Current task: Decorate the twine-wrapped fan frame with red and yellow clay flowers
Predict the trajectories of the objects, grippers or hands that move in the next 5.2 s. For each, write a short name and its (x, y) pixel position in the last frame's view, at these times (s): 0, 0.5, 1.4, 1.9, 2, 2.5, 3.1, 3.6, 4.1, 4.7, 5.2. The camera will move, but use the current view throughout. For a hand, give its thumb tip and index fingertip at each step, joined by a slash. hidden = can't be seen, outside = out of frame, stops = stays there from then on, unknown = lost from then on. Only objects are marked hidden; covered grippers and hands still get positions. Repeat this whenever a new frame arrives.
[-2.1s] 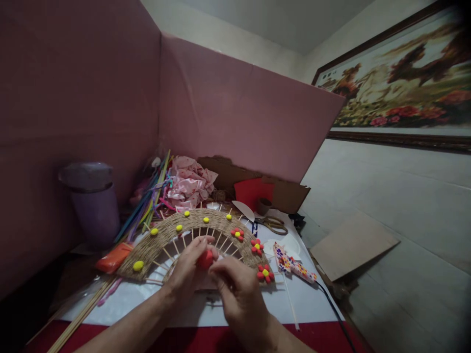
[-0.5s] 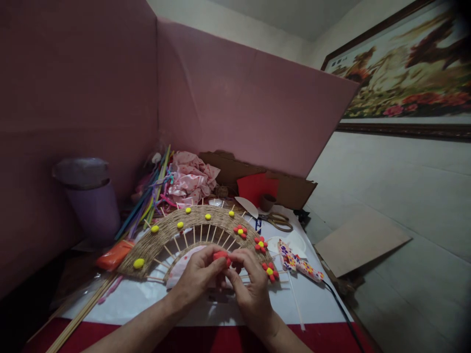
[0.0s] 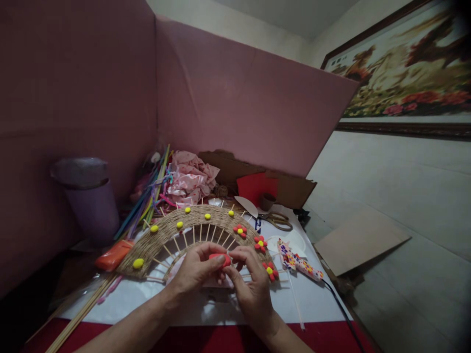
red clay lump: (220, 260) (217, 256) (217, 259) (216, 262) (215, 262) (217, 266) (215, 266) (213, 265) (212, 279) (214, 280) (208, 284)
left hand: (229, 256)/(227, 254) (229, 255)/(226, 255) (229, 256)/(226, 255) (229, 259)/(226, 258) (229, 259)/(225, 259) (228, 257)/(222, 259) (228, 264)/(221, 258) (223, 249)/(223, 254) (232, 258)/(229, 269) (227, 253)/(225, 271) (228, 254)/(224, 269)
right hand: (231, 265)/(228, 260) (232, 263)/(230, 257) (231, 264)/(228, 263) (230, 265)/(226, 264) (230, 266)/(225, 262) (228, 266)/(224, 267) (226, 267)/(223, 272) (240, 257)/(230, 264) (230, 261)/(235, 263) (231, 267)/(226, 269) (231, 266)/(226, 263)

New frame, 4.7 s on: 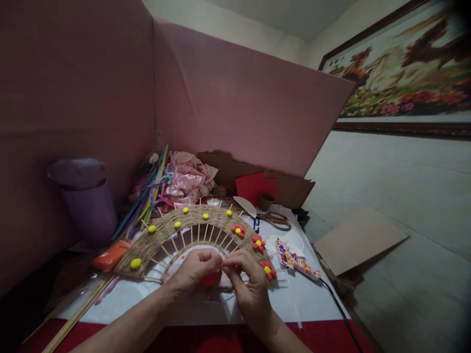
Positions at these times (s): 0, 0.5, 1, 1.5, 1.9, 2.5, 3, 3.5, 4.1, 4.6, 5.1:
red clay lump: (210, 279) (204, 283) (204, 286) (204, 287) (202, 286) (202, 287) (203, 288) (202, 288) (203, 285) hidden hidden
small red clay petal: (222, 264) (223, 266) (223, 263) (224, 263) (225, 264) (226, 263) (224, 263) (223, 264) (224, 262) (229, 240) (235, 232)
left hand: (223, 253)/(222, 271) (224, 253)/(221, 268) (225, 259)/(221, 269) (224, 256)/(222, 271) (226, 257)/(219, 273) (226, 257)/(220, 274) (225, 256)/(222, 272) (225, 256)/(221, 273) (226, 257)/(222, 270) (231, 244)/(230, 241) (235, 238)/(237, 240)
right hand: (227, 266)/(222, 269) (228, 265)/(223, 263) (227, 266)/(223, 267) (226, 266)/(224, 265) (226, 265)/(223, 266) (225, 267)/(223, 265) (227, 266)/(223, 264) (226, 268)/(222, 265) (226, 267)/(222, 261) (261, 221)/(260, 227) (261, 218)/(255, 228)

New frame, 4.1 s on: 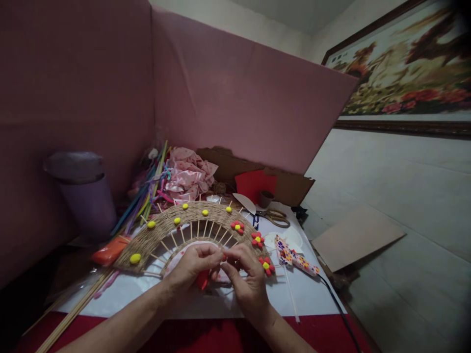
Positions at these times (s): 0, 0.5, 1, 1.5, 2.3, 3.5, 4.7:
red clay lump: (202, 279) hidden hidden hidden hidden hidden (209, 253)
small red clay petal: (224, 258) (229, 236) (235, 229) stops
left hand: (226, 253)/(222, 265) (231, 239)/(230, 237) (235, 234)/(236, 236) (234, 231)/(235, 233) (233, 230)/(235, 234) (226, 233)/(238, 227) (216, 235)/(216, 241)
right hand: (226, 262)/(221, 257) (261, 218)/(260, 223) (260, 215)/(255, 224) (261, 215)/(254, 223) (259, 218)/(254, 224) (260, 218)/(254, 225) (217, 255)/(214, 244)

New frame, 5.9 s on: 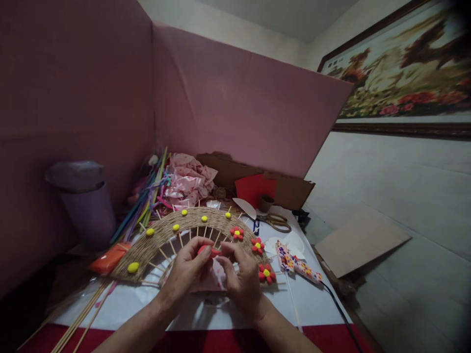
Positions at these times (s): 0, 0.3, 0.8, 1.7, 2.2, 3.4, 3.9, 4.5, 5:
red clay lump: (208, 252) (209, 252) (211, 255) (203, 258) (206, 260) (206, 274) (204, 264) stops
small red clay petal: hidden hidden hidden hidden (222, 256) (219, 254) (222, 250) (219, 252) (231, 243)
left hand: (215, 246)/(213, 248) (218, 246)/(216, 249) (219, 249)/(218, 254) (214, 261)/(210, 257) (215, 245)/(212, 254) (217, 247)/(214, 265) (217, 253)/(217, 246) stops
right hand: (223, 257)/(218, 252) (222, 258)/(217, 255) (220, 261)/(215, 257) (218, 266)/(212, 267) (229, 252)/(223, 258) (218, 261)/(215, 253) (226, 252)/(223, 254) (224, 253)/(221, 253) (231, 250)/(227, 249)

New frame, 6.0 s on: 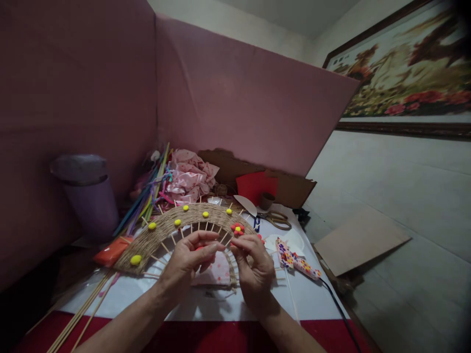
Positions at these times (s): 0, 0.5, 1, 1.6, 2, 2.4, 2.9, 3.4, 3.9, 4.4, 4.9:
small red clay petal: (230, 242) (220, 250) (222, 253) (221, 254) (222, 253) (223, 250) (217, 250) (219, 249) (220, 248) (222, 248) (219, 252)
left hand: (218, 247)/(216, 237) (218, 246)/(210, 234) (219, 251)/(213, 236) (221, 253)/(215, 232) (221, 252)/(216, 231) (221, 249)/(215, 231) (214, 241)/(217, 233) (214, 244)/(216, 234) (215, 247)/(217, 238) (215, 240)/(218, 242) (225, 252)/(225, 249)
right hand: (234, 248)/(229, 244) (226, 259)/(220, 255) (228, 259)/(222, 257) (227, 259)/(223, 257) (226, 257)/(223, 258) (228, 253)/(226, 255) (223, 254)/(216, 250) (216, 257)/(210, 249) (218, 256)/(215, 262) (229, 245)/(223, 252) (225, 245)/(228, 252)

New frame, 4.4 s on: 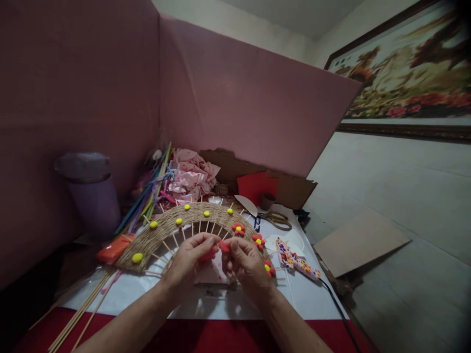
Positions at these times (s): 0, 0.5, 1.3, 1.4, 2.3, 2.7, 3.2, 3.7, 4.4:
red clay lump: (208, 255) (204, 254) (202, 269) (202, 269) (199, 266) (198, 265) (198, 266) (200, 271) (204, 269)
small red clay petal: (224, 246) (221, 251) (217, 241) (222, 239) (215, 241) (214, 241) (215, 240) (218, 247) (234, 202)
left hand: (216, 238)/(220, 241) (227, 251)/(226, 248) (216, 237)/(220, 252) (218, 240)/(221, 249) (214, 234)/(217, 245) (214, 233)/(213, 247) (216, 237)/(215, 245) (218, 239)/(213, 253) (219, 237)/(219, 252)
right hand: (231, 243)/(224, 251) (226, 244)/(230, 251) (226, 247)/(218, 241) (228, 244)/(221, 241) (223, 252)/(215, 244) (224, 253)/(218, 244) (226, 251)/(219, 245) (218, 252)/(214, 249) (234, 202)/(234, 204)

